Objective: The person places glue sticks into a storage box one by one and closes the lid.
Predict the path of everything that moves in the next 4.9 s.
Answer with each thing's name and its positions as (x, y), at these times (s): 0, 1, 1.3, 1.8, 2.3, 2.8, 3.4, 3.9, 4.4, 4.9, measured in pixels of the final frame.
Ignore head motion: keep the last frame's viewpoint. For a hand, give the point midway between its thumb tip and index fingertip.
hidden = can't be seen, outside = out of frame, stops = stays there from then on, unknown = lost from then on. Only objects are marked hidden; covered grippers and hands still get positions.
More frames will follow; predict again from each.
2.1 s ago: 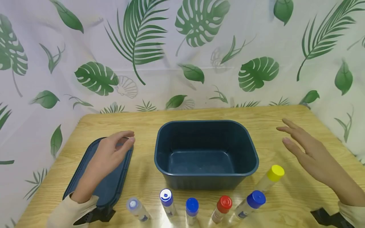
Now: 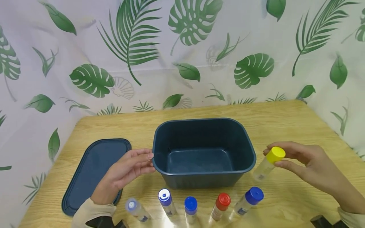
yellow-capped glue stick: (268, 163) (278, 144) (278, 142) (274, 137) (262, 132) (241, 130) (229, 135) (226, 138) (223, 140) (221, 141)
right hand: (271, 153) (278, 131) (278, 128) (274, 123) (263, 119) (246, 120) (233, 126) (228, 129) (225, 131) (223, 132)

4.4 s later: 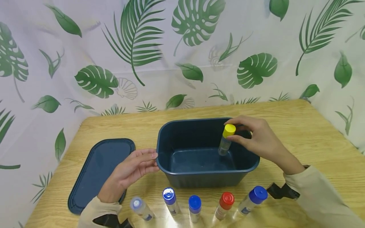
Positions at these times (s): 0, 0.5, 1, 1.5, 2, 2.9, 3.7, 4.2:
right hand: (229, 131) (226, 132) (227, 131) (231, 129) (254, 132) (268, 172) (258, 185) (256, 187)

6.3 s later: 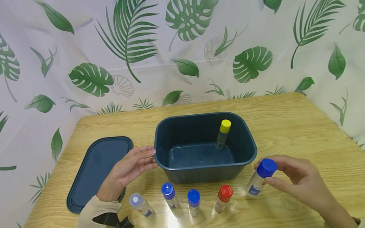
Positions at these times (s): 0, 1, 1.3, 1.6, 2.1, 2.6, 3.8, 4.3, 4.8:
large blue-capped glue stick: (261, 177) (266, 161) (265, 156) (265, 154) (267, 150) (263, 141) (252, 136) (249, 139) (242, 142)
right hand: (264, 166) (268, 150) (267, 146) (266, 143) (268, 138) (265, 131) (256, 127) (252, 131) (246, 134)

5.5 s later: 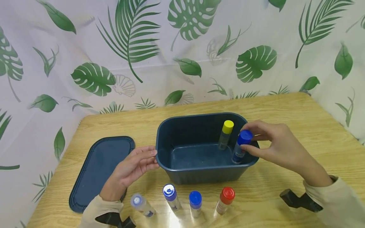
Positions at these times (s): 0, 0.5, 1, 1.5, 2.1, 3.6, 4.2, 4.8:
large blue-capped glue stick: (241, 147) (238, 150) (234, 154) (236, 153) stops
right hand: (243, 139) (238, 144) (233, 149) (235, 146) (253, 141) (238, 187) (231, 186) (229, 188)

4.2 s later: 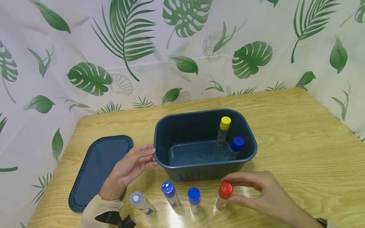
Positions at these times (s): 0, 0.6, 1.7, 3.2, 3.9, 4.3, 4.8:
red-capped glue stick: (223, 196) (223, 195) (232, 181) (233, 143) (226, 132) (225, 134) (227, 136)
right hand: (229, 182) (227, 184) (233, 169) (239, 125) (231, 120) (229, 122) (230, 126)

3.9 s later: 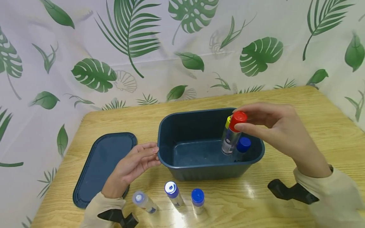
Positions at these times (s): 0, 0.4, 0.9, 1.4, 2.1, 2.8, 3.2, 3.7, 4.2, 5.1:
red-capped glue stick: (233, 133) (232, 135) (233, 137) (231, 139) (230, 140) (227, 142) (227, 141) (227, 141) (226, 145) (227, 141)
right hand: (238, 121) (236, 123) (237, 126) (235, 128) (230, 132) (229, 133) (228, 132) (229, 133) (229, 134) (244, 124)

